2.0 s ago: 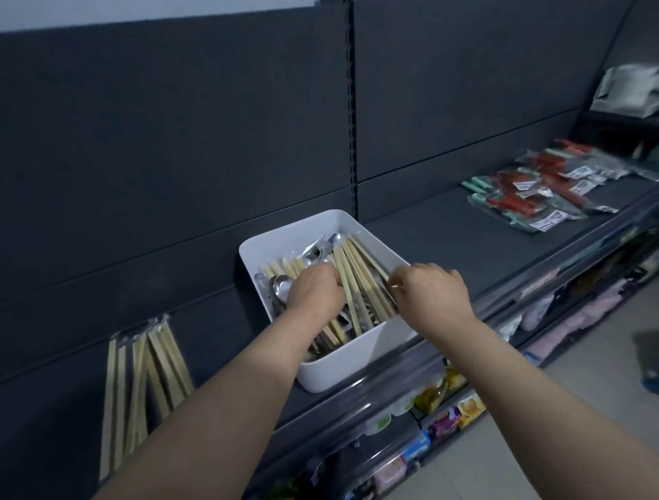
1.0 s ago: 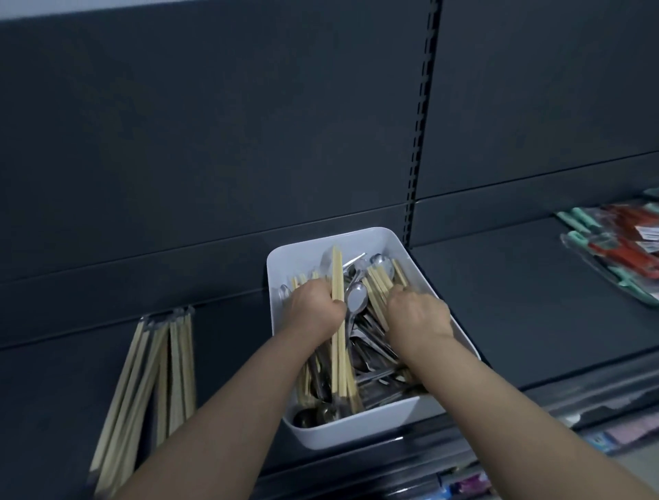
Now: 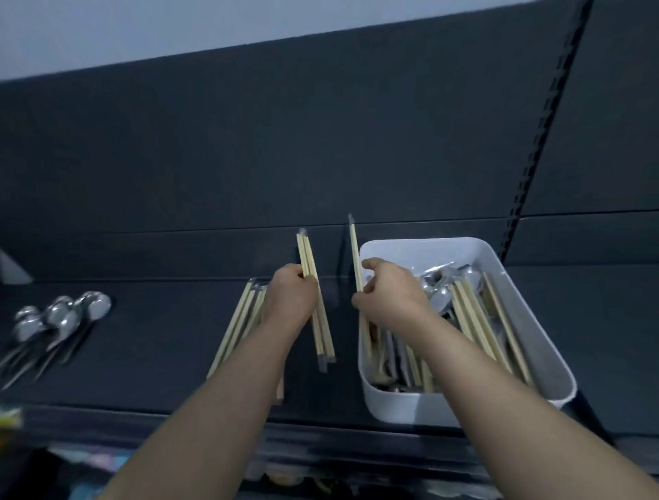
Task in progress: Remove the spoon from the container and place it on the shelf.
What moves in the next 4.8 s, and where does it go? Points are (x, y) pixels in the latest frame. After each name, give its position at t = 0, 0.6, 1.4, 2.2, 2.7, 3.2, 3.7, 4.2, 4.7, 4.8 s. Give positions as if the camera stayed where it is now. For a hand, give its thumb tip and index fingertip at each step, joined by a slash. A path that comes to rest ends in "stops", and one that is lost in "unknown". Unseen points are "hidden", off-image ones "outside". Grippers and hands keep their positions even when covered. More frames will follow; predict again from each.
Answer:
wrapped wooden chopsticks: (315, 299) (247, 341) hidden hidden hidden hidden hidden hidden hidden hidden
wrapped wooden chopsticks: (359, 289) (284, 336) hidden hidden hidden hidden hidden hidden hidden hidden
metal spoon: hidden hidden hidden hidden hidden (398, 317) (390, 309) (389, 275) (126, 343) (76, 357)
small bunch of metal spoons: hidden hidden hidden (465, 327) (489, 283) (490, 279) (475, 281) (406, 257) (180, 329) (138, 343)
left hand: (303, 279)/(311, 288) (238, 327)/(249, 314) (386, 284)/(397, 279) (384, 303)/(391, 311) (427, 313)/(426, 323) (433, 320)/(427, 311) (425, 311)/(404, 320) (395, 283)/(387, 295) (135, 357)/(127, 360) (85, 372)/(75, 381)
right hand: (364, 294)/(360, 276) (294, 342)/(288, 344) (465, 325)/(452, 321) (485, 326)/(478, 320) (511, 300)/(499, 290) (512, 301)/(500, 293) (489, 305)/(484, 294) (403, 272)/(411, 260) (182, 342)/(180, 336) (141, 357)/(138, 357)

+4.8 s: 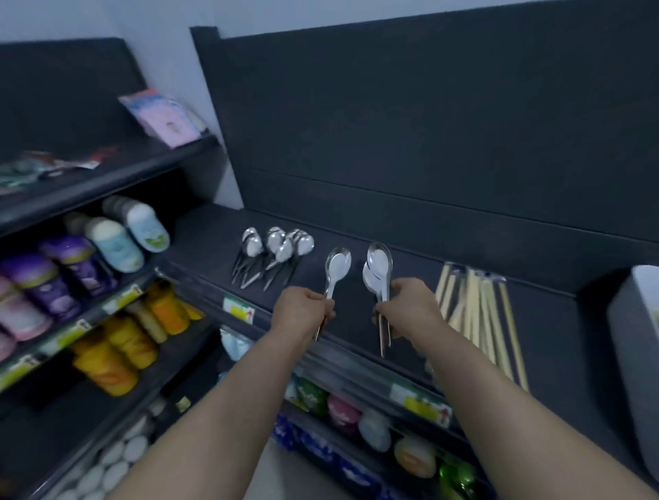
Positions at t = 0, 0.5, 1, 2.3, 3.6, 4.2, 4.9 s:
metal spoon: (331, 287) (280, 265) (271, 259) hidden hidden hidden hidden
small bunch of metal spoons: (382, 293) (319, 272) (298, 261) hidden hidden hidden hidden
left hand: (332, 302)/(330, 307) (278, 278)/(269, 279) (277, 271)/(260, 250) (560, 359)/(567, 351) outside outside outside
right hand: (384, 307)/(379, 306) (321, 280)/(318, 277) (293, 264)/(312, 257) (641, 414)/(627, 386) outside outside outside

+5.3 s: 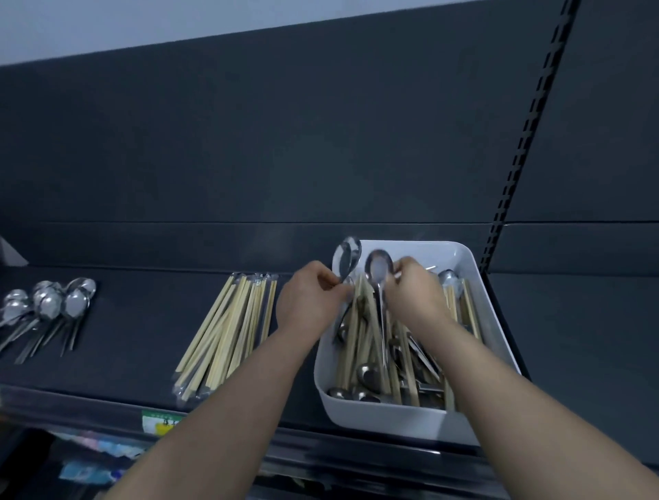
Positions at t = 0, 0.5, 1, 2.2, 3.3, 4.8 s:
metal spoon: (341, 276) (123, 312) (43, 325) hidden hidden hidden
pair of metal spoons: (381, 292) (178, 321) (107, 320) hidden hidden hidden
bunch of wrapped wooden chopsticks: hidden hidden hidden hidden (374, 332) (291, 278)
wrapped wooden chopsticks: hidden hidden hidden hidden (401, 336) (317, 288)
left hand: (350, 281)/(336, 283) (116, 313)/(127, 317) (30, 331)/(41, 326) (95, 346)/(110, 338) (356, 333)/(364, 339) (293, 263)/(285, 273)
right hand: (386, 263)/(391, 277) (176, 305)/(176, 300) (103, 307)/(101, 300) (134, 359)/(144, 341) (422, 336)/(406, 324) (316, 276)/(316, 277)

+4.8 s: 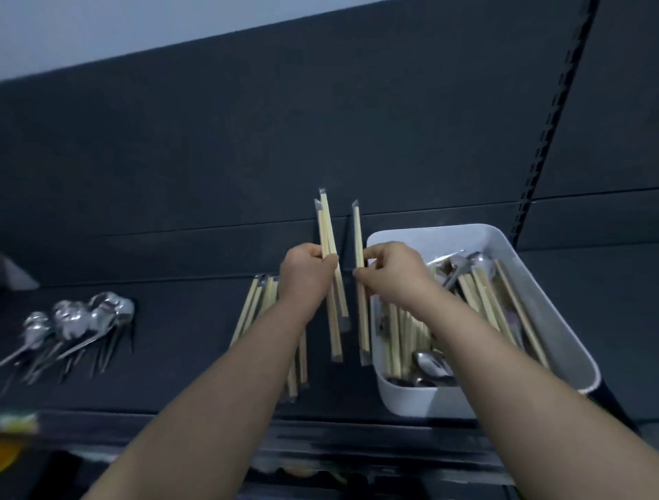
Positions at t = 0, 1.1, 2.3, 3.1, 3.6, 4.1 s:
wrapped wooden chopsticks: hidden (410, 317) (407, 265) (238, 335) hidden hidden
bunch of wrapped wooden chopsticks: hidden (480, 306) (441, 254) (277, 335) hidden hidden
left hand: (331, 257)/(326, 268) (403, 277)/(423, 276) (405, 253)/(399, 243) (249, 315)/(248, 311) (328, 271)/(342, 263) (439, 314)/(428, 320)
right hand: (359, 268)/(357, 269) (465, 304)/(456, 300) (454, 229)/(449, 220) (294, 305)/(295, 308) (378, 289)/(367, 281) (507, 319)/(485, 308)

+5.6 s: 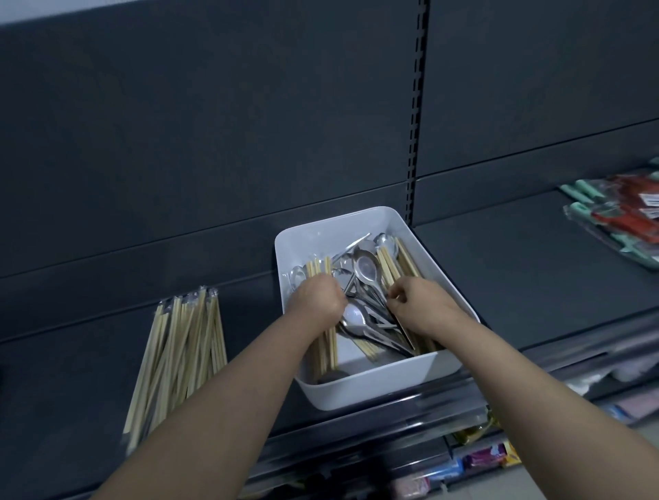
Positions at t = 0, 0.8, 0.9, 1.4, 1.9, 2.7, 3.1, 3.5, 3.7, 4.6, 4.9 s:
bunch of metal spoons: (369, 330) (349, 325) (349, 325) (350, 324) (351, 324) (358, 306) (358, 298) (365, 307) (363, 301) (86, 365) outside
bunch of metal spoons: (381, 291) (372, 290) (367, 296) (373, 308) (380, 309) (404, 262) (386, 294) (390, 299) (390, 284) (137, 348) outside
left hand: (338, 298)/(336, 305) (320, 295)/(322, 294) (318, 294)/(319, 285) (326, 294)/(325, 292) (323, 297)/(325, 290) (335, 278)/(332, 278) (333, 278)/(331, 290) (372, 312)/(357, 313) (360, 301)/(350, 301) (106, 374)/(120, 380) outside
right hand: (391, 296)/(387, 295) (390, 299)/(384, 296) (382, 301)/(380, 297) (376, 305)/(386, 301) (391, 314)/(389, 309) (404, 260)/(392, 257) (400, 298)/(397, 298) (397, 314)/(402, 322) (409, 294)/(405, 297) (148, 360)/(153, 363) outside

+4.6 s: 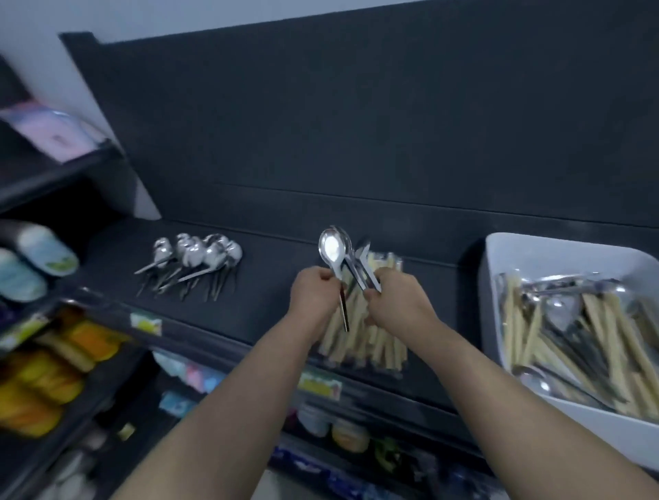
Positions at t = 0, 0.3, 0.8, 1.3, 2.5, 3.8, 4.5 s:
bunch of metal spoons: (337, 271) (224, 293) (181, 272) (182, 265) hidden hidden hidden
bunch of metal spoons: (364, 276) (251, 285) (224, 259) (218, 253) hidden hidden hidden
wrapped wooden chopsticks: hidden hidden hidden hidden hidden outside (601, 329)
wrapped wooden chopsticks: hidden hidden hidden hidden hidden (601, 350) (566, 326)
left hand: (337, 285)/(343, 294) (222, 300)/(226, 307) (177, 283)/(182, 291) (169, 258)/(175, 258) (452, 336)/(465, 343) (608, 333)/(587, 334) (577, 300)/(565, 313)
right hand: (370, 289)/(370, 294) (251, 299)/(252, 302) (230, 267)/(228, 265) (201, 265)/(199, 267) (548, 421)/(535, 390) outside (611, 326)/(604, 317)

